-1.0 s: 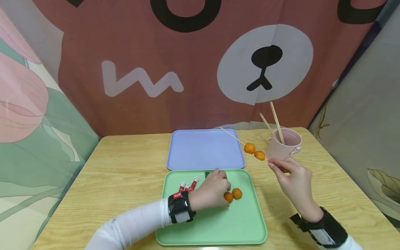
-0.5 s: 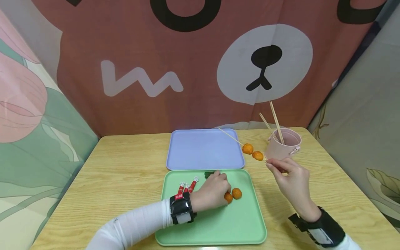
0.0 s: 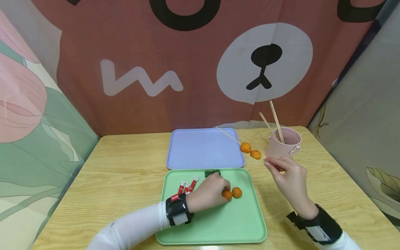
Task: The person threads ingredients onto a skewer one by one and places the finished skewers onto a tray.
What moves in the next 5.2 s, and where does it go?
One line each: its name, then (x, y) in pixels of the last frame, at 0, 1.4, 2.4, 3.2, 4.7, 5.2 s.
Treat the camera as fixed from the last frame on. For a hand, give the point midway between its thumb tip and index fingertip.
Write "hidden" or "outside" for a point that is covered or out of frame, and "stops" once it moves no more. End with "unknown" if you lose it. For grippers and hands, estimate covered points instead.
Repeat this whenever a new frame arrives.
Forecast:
wooden skewer with orange balls: (244, 147) (232, 139) (223, 137) (221, 143) stops
orange food ball: (227, 195) (203, 152) (181, 128) (177, 122) (183, 126) (185, 127)
left hand: (230, 197) (207, 153) (181, 128) (176, 121) (181, 125) (184, 127)
right hand: (268, 163) (255, 154) (248, 152) (248, 156) stops

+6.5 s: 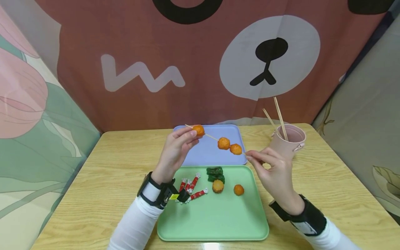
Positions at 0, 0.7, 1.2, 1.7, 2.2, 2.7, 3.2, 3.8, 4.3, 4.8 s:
wooden skewer with orange balls: (222, 142) (221, 143) (221, 145) (221, 145) (226, 142) (243, 142) (253, 144) (260, 143) (259, 142) (253, 142)
orange food ball: (198, 131) (204, 135) (210, 140) (210, 140) (216, 137) (234, 136) (244, 137) (251, 137) (250, 136) (243, 137)
left hand: (197, 130) (203, 136) (210, 141) (210, 141) (210, 135) (227, 157) (238, 176) (243, 193) (242, 193) (238, 185)
right hand: (249, 157) (248, 158) (247, 159) (247, 159) (253, 157) (268, 156) (277, 158) (284, 158) (282, 158) (276, 156)

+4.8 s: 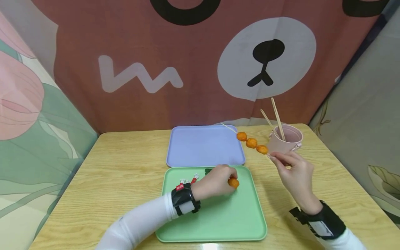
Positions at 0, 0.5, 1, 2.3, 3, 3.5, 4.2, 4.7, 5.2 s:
wooden skewer with orange balls: (251, 142) (244, 138) (239, 135) (225, 137) (223, 139) stops
orange food ball: (241, 137) (235, 132) (230, 129) (214, 131) stops
orange food ball: (234, 183) (223, 164) (213, 152) (180, 118) (177, 119) (179, 120) (179, 121) (181, 121) (192, 123)
left hand: (237, 186) (228, 166) (218, 153) (179, 117) (177, 117) (179, 119) (179, 118) (182, 119) (190, 122)
right hand: (274, 156) (268, 153) (263, 149) (251, 150) (250, 152) stops

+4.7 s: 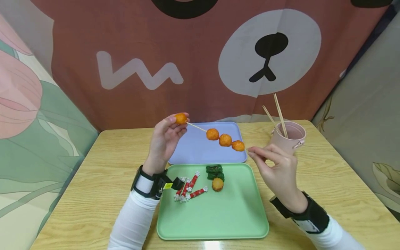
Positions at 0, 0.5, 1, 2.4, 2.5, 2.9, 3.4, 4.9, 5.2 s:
orange food ball: (212, 135) (214, 132) (214, 133) (212, 135) (212, 136) (214, 137) (220, 131) (228, 136) (228, 138)
orange food ball: (181, 119) (191, 121) (195, 122) (200, 129) (201, 129) (205, 129) (214, 120) (226, 131) (225, 132)
left hand: (182, 117) (190, 120) (194, 121) (201, 128) (201, 128) (202, 128) (198, 125) (151, 156) (147, 158)
right hand: (251, 153) (252, 153) (251, 153) (247, 158) (246, 159) (243, 164) (241, 162) (241, 155) (240, 156)

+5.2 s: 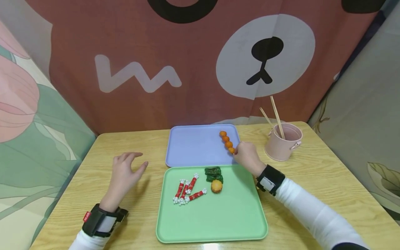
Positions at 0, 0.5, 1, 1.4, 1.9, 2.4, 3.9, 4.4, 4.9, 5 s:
bare wooden skewer: hidden hidden hidden hidden hidden hidden (273, 119) (283, 115) (288, 116) (288, 116)
left hand: (145, 160) (145, 160) (146, 161) (151, 158) (168, 148) (180, 144) (190, 141) (195, 129) (205, 114) (207, 113)
right hand: (239, 158) (235, 158) (230, 160) (230, 156) (254, 125) (268, 117) (275, 116) (287, 106) (299, 104) (299, 104)

